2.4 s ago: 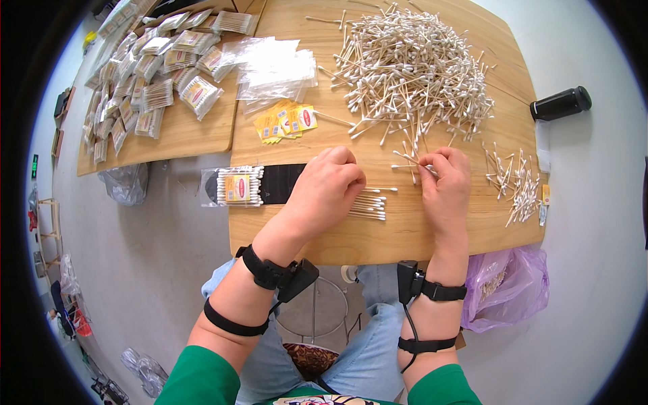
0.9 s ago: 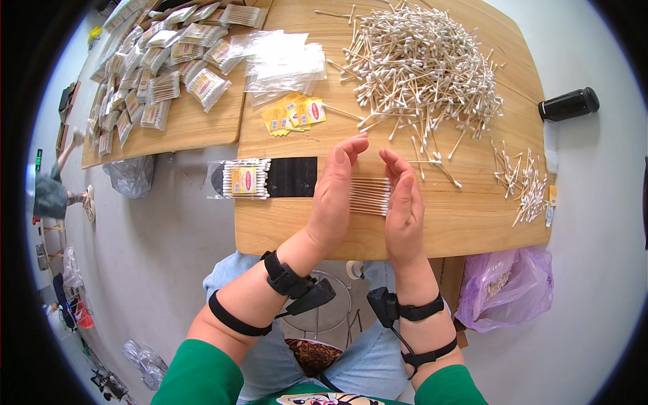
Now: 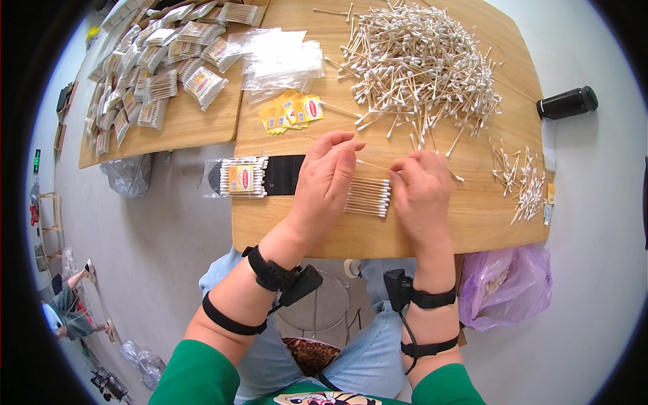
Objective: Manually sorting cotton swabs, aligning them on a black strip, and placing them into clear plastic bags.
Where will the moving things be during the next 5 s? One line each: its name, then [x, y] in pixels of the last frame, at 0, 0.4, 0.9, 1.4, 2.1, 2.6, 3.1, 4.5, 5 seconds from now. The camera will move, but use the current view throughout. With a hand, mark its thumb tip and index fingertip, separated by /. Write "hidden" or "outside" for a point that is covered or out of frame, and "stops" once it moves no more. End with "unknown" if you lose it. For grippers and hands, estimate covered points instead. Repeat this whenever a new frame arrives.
row of cotton swabs: [364, 196] [367, 194] [369, 194] [369, 195] [369, 196] [370, 196] [370, 196] [343, 182] [298, 175]
left hand: [351, 150]/[359, 151] [353, 161]/[370, 162] [357, 164]/[359, 137] unknown
right hand: [397, 172]/[400, 171] [401, 174]/[390, 155] [424, 177]/[404, 172] [394, 201]/[388, 212] [397, 195]/[388, 203] [398, 189]/[390, 197] [400, 184]/[390, 187] [354, 200]/[365, 161] [309, 193]/[313, 151]

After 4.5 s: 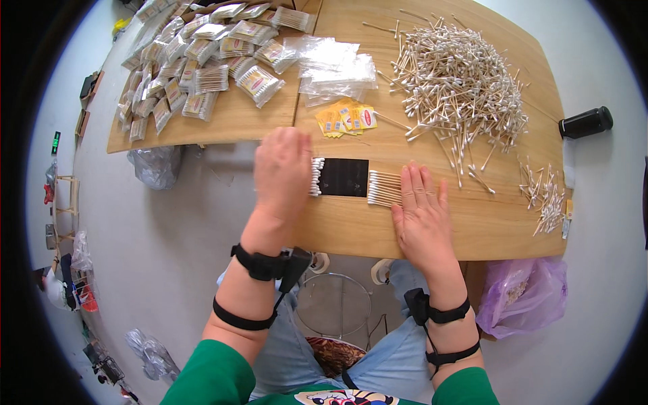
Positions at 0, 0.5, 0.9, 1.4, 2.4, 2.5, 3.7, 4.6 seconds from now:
clear plastic bag of cotton swabs with yellow label: [313, 177] [298, 177] [299, 176] [303, 177] [290, 176] stops
row of cotton swabs: [388, 188] [347, 178] [339, 179] [330, 179] hidden hidden hidden hidden
left hand: [315, 141]/[305, 145] [291, 150]/[283, 162] [288, 147]/[285, 158] [285, 143]/[282, 165] [374, 155]/[376, 149] [385, 157]/[385, 148] [375, 215]/[395, 185] [406, 206]/[402, 192]
right hand: [397, 206]/[409, 170] [356, 196]/[362, 158] unknown

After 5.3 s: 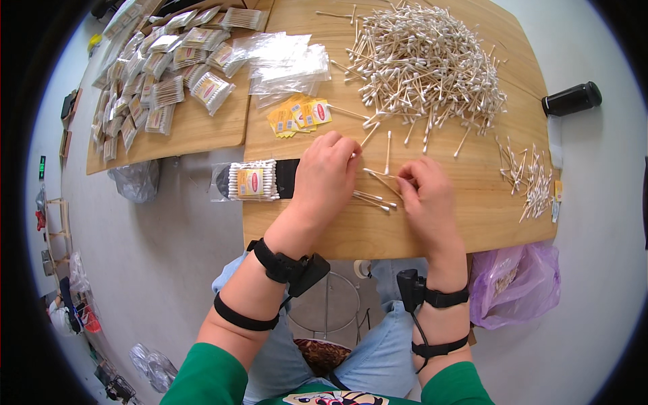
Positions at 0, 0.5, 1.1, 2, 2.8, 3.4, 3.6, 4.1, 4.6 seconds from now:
row of cotton swabs: [373, 199] [373, 199] [373, 199] [383, 196] [392, 188] stops
left hand: [356, 159]/[353, 151] [355, 151]/[351, 145] [352, 158]/[350, 155] [379, 206]/[373, 183] [381, 159]/[382, 145] [386, 147]/[388, 139] [383, 151]/[381, 145] [375, 162]/[379, 156] [362, 139]/[376, 127]
right hand: [401, 181]/[404, 179] [385, 190]/[387, 185] [388, 182]/[391, 176] [412, 168]/[417, 161] [408, 174]/[404, 167] [419, 156]/[415, 142] [420, 164]/[423, 159] [428, 163]/[427, 156] [412, 171]/[408, 158]

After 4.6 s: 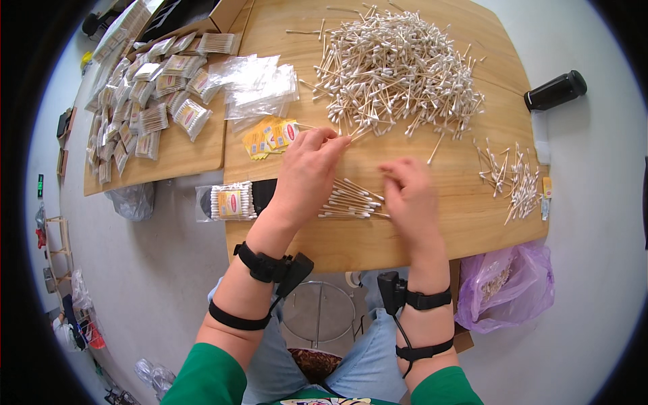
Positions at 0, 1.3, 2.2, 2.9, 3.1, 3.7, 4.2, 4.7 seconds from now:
left hand: [334, 155]/[346, 142] [326, 168]/[332, 163] [332, 180]/[330, 174] [353, 177]/[348, 173] [339, 168]/[348, 166] [360, 219]/[358, 173] [365, 222]/[361, 174] [375, 228]/[372, 180]
right hand: [386, 182]/[381, 170] [401, 176]/[400, 174] [383, 182]/[376, 177] [397, 180]/[391, 172] [409, 187]/[406, 170] [431, 179]/[410, 155] stops

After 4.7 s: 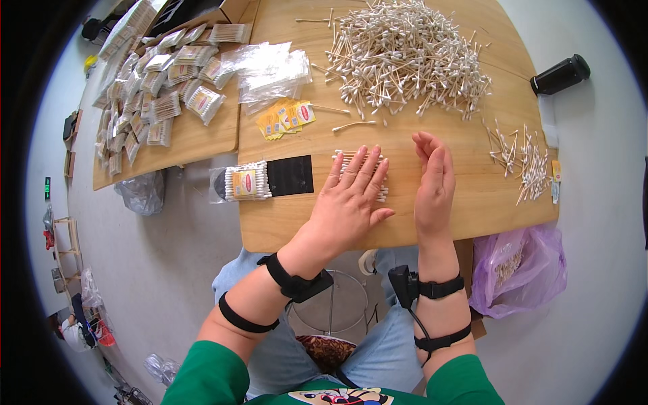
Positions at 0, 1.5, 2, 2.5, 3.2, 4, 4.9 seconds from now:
row of cotton swabs: [364, 175] hidden [365, 179] [365, 179] [367, 181] [366, 187] [365, 189]
small bunch of cotton swabs: hidden hidden hidden hidden hidden [371, 158] [380, 131]
right hand: [441, 150]/[420, 134] [393, 186]/[389, 199] [394, 178]/[389, 192] [395, 173]/[391, 185] [398, 165]/[391, 176] [395, 160]/[388, 168] [389, 172]/[393, 154]

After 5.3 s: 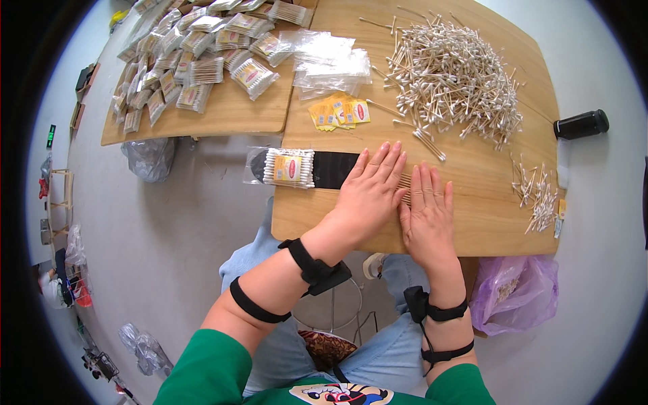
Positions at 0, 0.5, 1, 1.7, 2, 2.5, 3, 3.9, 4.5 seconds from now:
clear plastic bag of cotton swabs with yellow label: [286, 167] [292, 170] [298, 170] [297, 169] [296, 170] [295, 169] [260, 169] [389, 148] [391, 158]
row of cotton swabs: [404, 189] [360, 176] [326, 170] [328, 170] [308, 170] hidden hidden hidden hidden
left hand: [401, 188]/[401, 153] [275, 141]/[267, 148] [283, 145]/[279, 155] [275, 174]/[288, 135] [284, 170]/[292, 129] [287, 171]/[293, 131] [254, 184]/[253, 139] [383, 160]/[387, 128] [401, 180]/[412, 151]
right hand: [401, 205]/[418, 169] [368, 193]/[377, 155] [329, 188]/[334, 149] [318, 198]/[349, 148] [294, 199]/[320, 148] [286, 206]/[311, 154] [262, 206]/[272, 151] [382, 177]/[399, 134] [401, 169]/[403, 148]

